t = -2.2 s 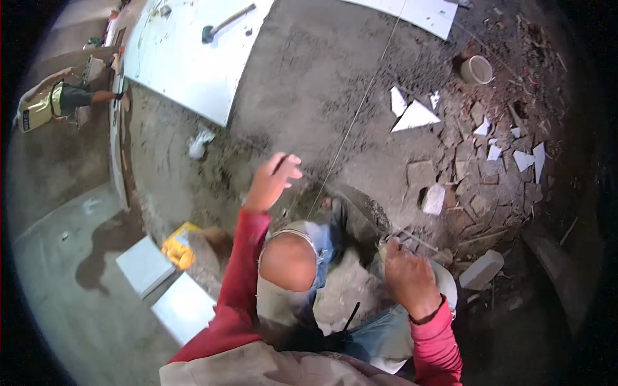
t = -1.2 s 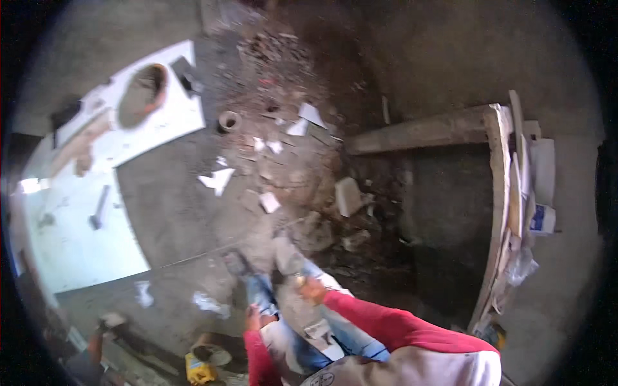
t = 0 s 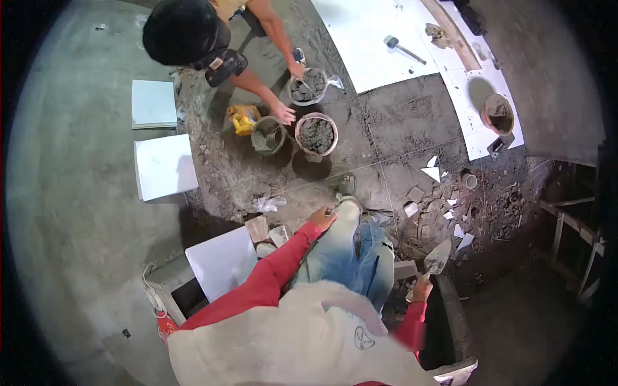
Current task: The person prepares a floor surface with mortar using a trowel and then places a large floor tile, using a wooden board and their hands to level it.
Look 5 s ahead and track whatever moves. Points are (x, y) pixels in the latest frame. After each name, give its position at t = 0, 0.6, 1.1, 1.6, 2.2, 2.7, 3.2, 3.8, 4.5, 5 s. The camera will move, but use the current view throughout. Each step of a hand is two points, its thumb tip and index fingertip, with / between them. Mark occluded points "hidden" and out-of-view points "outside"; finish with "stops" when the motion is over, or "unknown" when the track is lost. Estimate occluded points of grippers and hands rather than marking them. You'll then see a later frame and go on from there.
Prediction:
steel trowel with wooden handle: (436, 261) (359, 241) (370, 239) (366, 214) (400, 189) (422, 220) (457, 208) (425, 209) (440, 164) (451, 152)
orange mortar bucket: (316, 135) (315, 133) (313, 137) (329, 131) (398, 198) (433, 188) (424, 172) (305, 121) (311, 127) (311, 127)
white guide string: (410, 153) (410, 153) (410, 153) (410, 153) (410, 153) (410, 153) (410, 153) (410, 153) (386, 162) (389, 160)
left hand: (340, 211)/(334, 205) (296, 125)/(288, 123) (291, 127)/(288, 129) (324, 140)/(318, 144) (381, 187)/(370, 192) (427, 171)/(418, 173) (400, 150)/(396, 151) (301, 132)/(295, 129) (367, 172)/(365, 162) (369, 170)/(366, 169)
right hand: (419, 273)/(417, 276) (341, 261)/(341, 261) (349, 255)/(352, 257) (346, 230)/(347, 232) (373, 236)/(366, 233) (439, 217)/(436, 214) (440, 204)/(437, 204) (419, 216)/(416, 216) (426, 178)/(427, 182) (450, 165)/(453, 167)

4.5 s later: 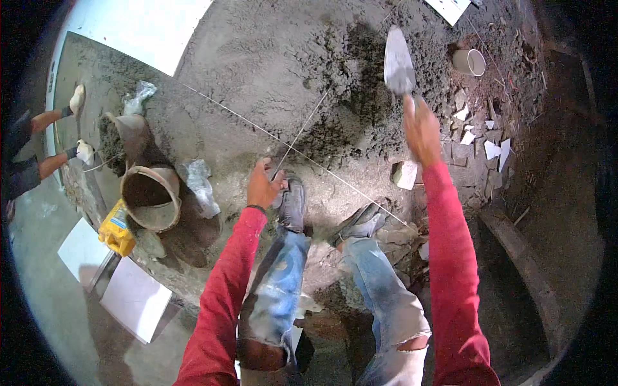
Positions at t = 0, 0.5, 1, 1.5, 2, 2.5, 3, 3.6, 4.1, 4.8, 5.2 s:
steel trowel with wooden handle: (400, 69) (401, 34) (419, 54) (394, 123) (386, 129) (338, 152) (391, 64) (420, 33) (354, 75) (400, 67) (422, 122)
white guide string: (301, 130) (305, 126) (324, 92) (315, 105) (317, 106) (316, 101) (324, 90) (332, 78) (328, 87) (330, 78) (325, 86)
left hand: (283, 175)/(268, 162) (282, 175)/(277, 173) (275, 172)/(274, 173) (272, 165)/(276, 167) (274, 166)/(277, 167) (275, 160)/(279, 160) (275, 165)/(279, 165) (273, 166)/(276, 163) (276, 162)/(280, 160) (270, 168)/(273, 165) (275, 171)/(278, 168)
right hand: (391, 117)/(397, 120) (417, 60)/(423, 58) (434, 91)/(440, 82) (399, 151)/(408, 143) (395, 157)/(393, 152) (361, 178)/(367, 168) (414, 98)/(423, 97) (433, 58)/(440, 55) (373, 103)/(379, 103) (425, 90)/(430, 93) (412, 147)/(419, 144)

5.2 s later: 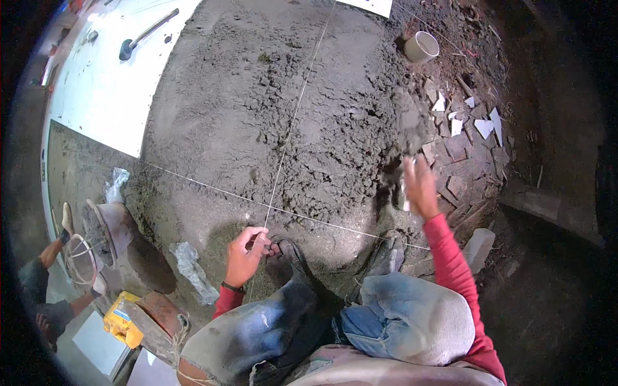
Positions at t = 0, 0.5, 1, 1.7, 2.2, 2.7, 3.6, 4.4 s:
steel trowel with wooden handle: (409, 130) (365, 113) (341, 82) (305, 94) (326, 121) (307, 202) (373, 165) (192, 118)
white guide string: (292, 125) (291, 142) (286, 138) (296, 146) (289, 151) (290, 147) (293, 181) (293, 181)
left hand: (265, 235)/(269, 231) (262, 231)/(266, 228) (256, 234)/(261, 230) (265, 231)/(268, 229) (263, 232)/(264, 225) (262, 230)/(263, 225) (296, 243)/(296, 240) (317, 232)/(311, 236)
right hand: (410, 161)/(416, 156) (376, 171)/(387, 164) (379, 101)/(386, 93) (331, 112)/(344, 111) (363, 149)/(373, 144) (339, 214)/(347, 205) (395, 182)/(394, 187) (210, 130)/(219, 124)

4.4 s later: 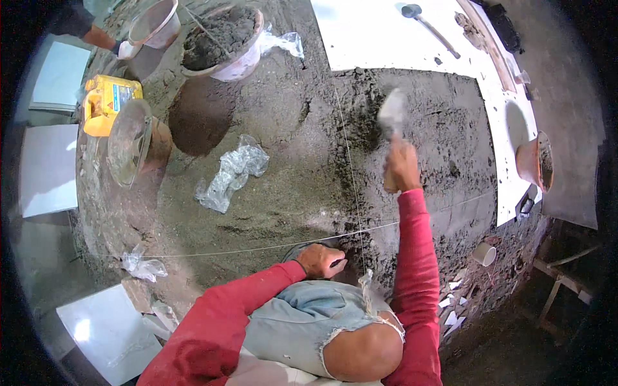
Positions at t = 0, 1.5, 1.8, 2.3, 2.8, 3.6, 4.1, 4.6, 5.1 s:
steel trowel with wooden handle: (393, 116) (393, 95) (355, 112) (460, 281) (446, 253) (474, 146) (480, 137) (477, 96) (474, 102)
left hand: (347, 266)/(338, 262) (340, 264)/(337, 260) (336, 262)/(340, 255) (342, 263)/(332, 261) (340, 262)/(330, 260) (338, 267)/(325, 266) stops
right hand: (393, 142)/(394, 142) (385, 111)/(387, 115) (364, 129)/(371, 137) (443, 283)/(440, 286) (442, 272)/(433, 272) (477, 161)/(467, 166) (486, 150)/(493, 151) (482, 115)/(487, 121) (474, 112)/(473, 120)

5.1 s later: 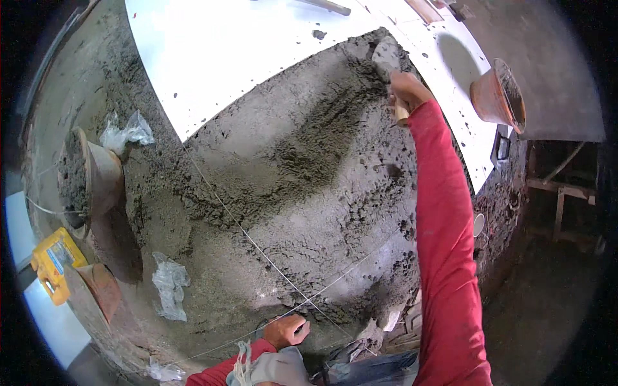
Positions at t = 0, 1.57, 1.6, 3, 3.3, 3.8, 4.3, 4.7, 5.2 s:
steel trowel with wooden handle: (388, 60) (399, 62) (402, 70) (346, 88) (298, 163) (508, 309) (438, 282) (443, 266) (407, 385)
left hand: (310, 325)/(300, 327) (308, 322)/(297, 326) (308, 322)/(297, 326) (307, 321)/(295, 324) (309, 317)/(298, 320) (301, 313)/(293, 313) (295, 310)/(285, 312) (302, 314)/(295, 314) outside
right hand: (394, 73)/(396, 83) (426, 85)/(431, 97) (420, 88)/(428, 100) (358, 118)/(366, 128) (323, 196)/(331, 195) (486, 330)/(493, 321) (417, 315)/(423, 313) (417, 306)/(419, 302) outside

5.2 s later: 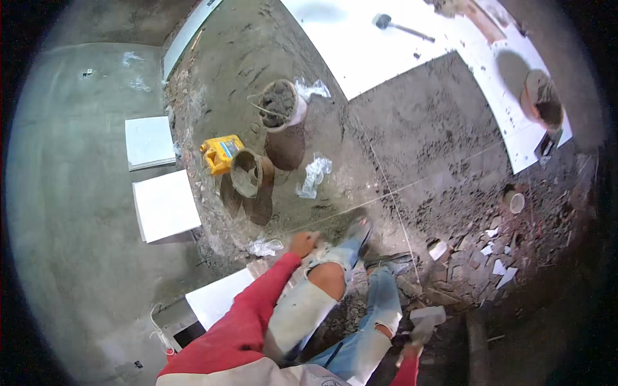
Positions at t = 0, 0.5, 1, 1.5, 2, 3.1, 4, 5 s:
steel trowel with wooden handle: (422, 331) (413, 362) (368, 335) (316, 296) (311, 229) (363, 108) hidden hidden
pale pink mortar bucket: (281, 106) (281, 106) (265, 100) (238, 76) (237, 57) hidden hidden hidden
long wooden board: (480, 19) (480, 19) (480, 19) (480, 19) (480, 19) (480, 19) outside (464, 0)
left hand: (319, 231)/(315, 240) (257, 123)/(264, 131) (251, 91)/(250, 96) (233, 84)/(232, 87) (242, 84)/(237, 87) (392, 20)/(392, 8) (406, 15)/(408, 3) (411, 17)/(412, 5)
right hand: (410, 340)/(416, 338) (395, 352)/(401, 354) (316, 342)/(322, 347) (285, 311)/(294, 318) (280, 241)/(296, 250) (366, 112)/(378, 111) (476, 24)/(489, 22) (494, 40)/(496, 33)

